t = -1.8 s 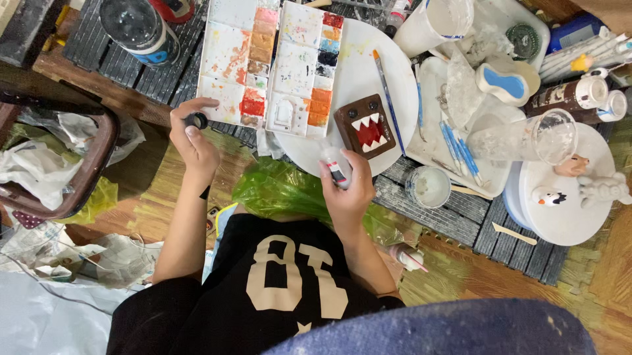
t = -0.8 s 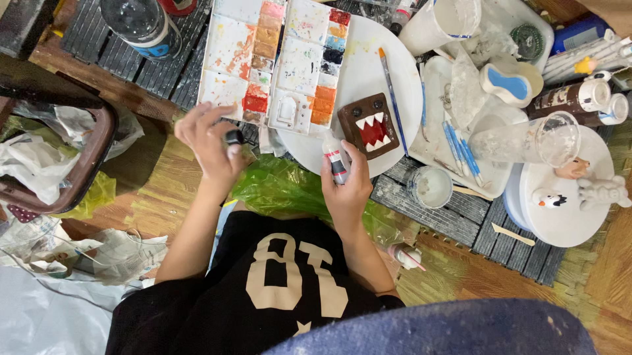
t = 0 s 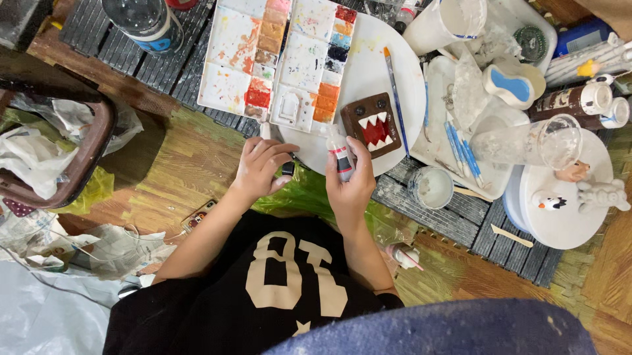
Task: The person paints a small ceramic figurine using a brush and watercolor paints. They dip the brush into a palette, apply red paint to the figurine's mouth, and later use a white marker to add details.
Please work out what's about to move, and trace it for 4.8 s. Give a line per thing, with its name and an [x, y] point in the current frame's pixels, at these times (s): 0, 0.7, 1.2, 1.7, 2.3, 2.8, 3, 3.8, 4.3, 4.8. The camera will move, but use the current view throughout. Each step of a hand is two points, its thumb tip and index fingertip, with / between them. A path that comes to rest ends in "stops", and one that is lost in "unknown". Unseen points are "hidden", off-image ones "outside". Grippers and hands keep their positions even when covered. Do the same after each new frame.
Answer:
small black bottle cap: [287, 169] [289, 170] [288, 169] [285, 164] [286, 164] [288, 165] [288, 165] [292, 169] [299, 158] [336, 135]
left hand: [294, 177]/[287, 157] [296, 177]/[289, 158] [293, 174]/[287, 159] [290, 168]/[288, 156] [290, 165]/[290, 156] [292, 166]/[290, 156] [292, 167]/[290, 157] [298, 173]/[294, 161] [308, 168]/[301, 146] [336, 151]/[340, 124]
right hand: [332, 154]/[351, 139] [333, 151]/[351, 136] [333, 152]/[348, 136] [334, 151]/[347, 135] [332, 151]/[346, 136] [334, 152]/[348, 136] [334, 151]/[348, 136] [355, 149]/[360, 133] [357, 151]/[359, 134] [353, 161]/[362, 144]

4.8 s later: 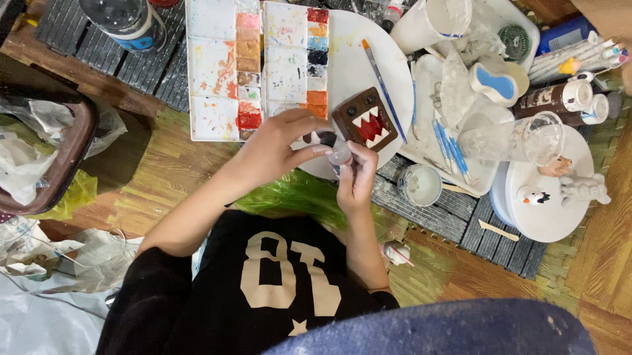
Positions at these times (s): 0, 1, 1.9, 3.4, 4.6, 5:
small clear bottle with red and black label: [341, 157] [355, 166] [331, 178] [173, 85] stops
small black bottle cap: [327, 139] [359, 153] [323, 174] [167, 79] stops
blue paintbrush with orange bristles: [385, 92] [385, 92] [385, 92] [434, 110] [364, 177] [357, 172]
left hand: [328, 155]/[330, 128] [346, 174]/[369, 143] [318, 188]/[332, 167] [158, 99]/[135, 104] [303, 166]/[309, 154] [299, 158]/[298, 136]
right hand: [345, 163]/[353, 145] [350, 169]/[364, 157] [327, 178]/[336, 157] [460, 142]/[460, 142] [368, 183]/[369, 176] [356, 174]/[357, 171]

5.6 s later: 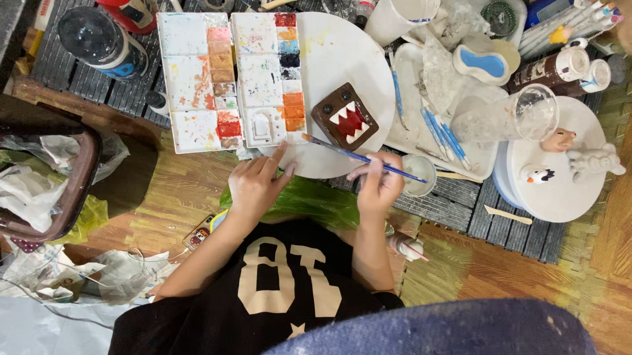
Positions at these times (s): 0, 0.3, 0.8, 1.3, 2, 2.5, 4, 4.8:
blue paintbrush with orange bristles: [363, 159] [379, 148] [371, 159] [364, 160] [387, 146] [382, 144] [394, 148] [395, 131]
right hand: [376, 159]/[372, 157] [394, 159]/[391, 152] [380, 167]/[376, 162] [366, 166]/[365, 162] [389, 154]/[386, 148] [385, 152]/[382, 147] [383, 141]/[382, 142] [383, 125]/[381, 125]

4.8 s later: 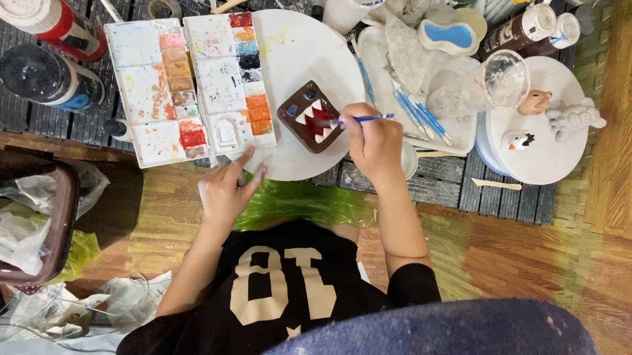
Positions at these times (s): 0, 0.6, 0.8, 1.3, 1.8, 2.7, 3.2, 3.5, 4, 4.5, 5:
blue paintbrush with orange bristles: [355, 119] [350, 118] [351, 115] [348, 138] [327, 123] [368, 137] [341, 135] [364, 126] [368, 64] [351, 100] [375, 101]
right hand: [348, 112]/[346, 114] [343, 113]/[340, 114] [343, 109]/[345, 111] [339, 130]/[337, 131] [319, 123]/[328, 120] [371, 137]/[371, 131] [341, 138]/[342, 133] [367, 127]/[364, 121] [368, 56]/[362, 62] [353, 95]/[348, 96] [376, 95]/[367, 96]

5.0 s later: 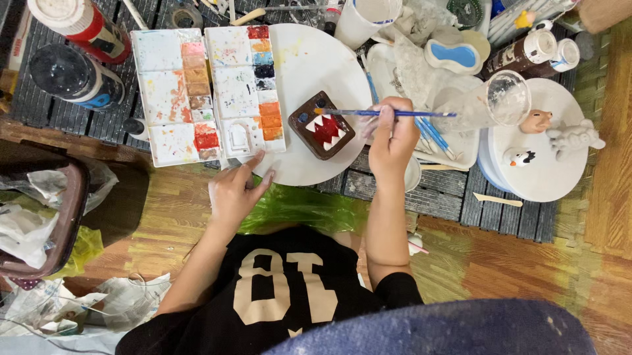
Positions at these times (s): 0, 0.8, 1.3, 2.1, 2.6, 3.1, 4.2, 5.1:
blue paintbrush with orange bristles: [385, 112] [373, 77] [391, 130] [403, 144] [365, 149] [386, 161] [400, 153] [399, 149]
right hand: [386, 107]/[378, 108] [368, 71]/[364, 72] [395, 126]/[387, 123] [407, 138]/[395, 135] [366, 143]/[358, 140] [386, 155]/[373, 151] [406, 154]/[402, 150] [398, 144]/[394, 143]

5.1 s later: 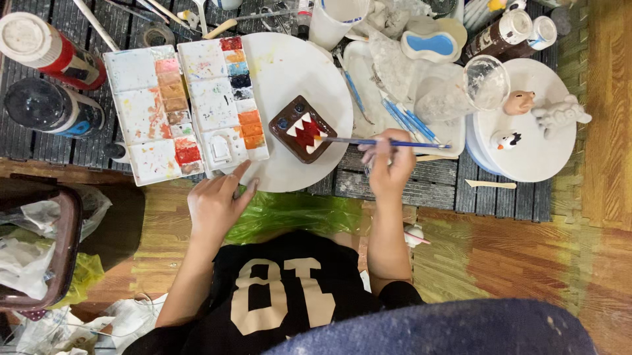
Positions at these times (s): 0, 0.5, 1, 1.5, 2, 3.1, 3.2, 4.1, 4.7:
blue paintbrush with orange bristles: [383, 142] [396, 155] [528, 113] [567, 25] [583, 26] [563, 9] [546, 6] [389, 118] [351, 105]
white figurine keychain: hidden hidden hidden hidden hidden outside outside [293, 87] [275, 151]
white marker pen: hidden hidden hidden hidden hidden outside outside [349, 107] [316, 102]
left hand: [256, 179]/[245, 161] [254, 178]/[245, 161] [359, 87]/[348, 84] [483, 10]/[486, 5] [513, 9]/[512, 7] outside outside [279, 12]/[305, 39] [227, 101]/[271, 115]
right hand: [382, 137]/[378, 136] [387, 150]/[377, 148] [512, 128]/[505, 129] [534, 25]/[561, 21] [563, 13]/[580, 22] [514, 7]/[549, 4] [494, 11]/[529, 11] [359, 131]/[371, 128] [330, 123]/[337, 111]

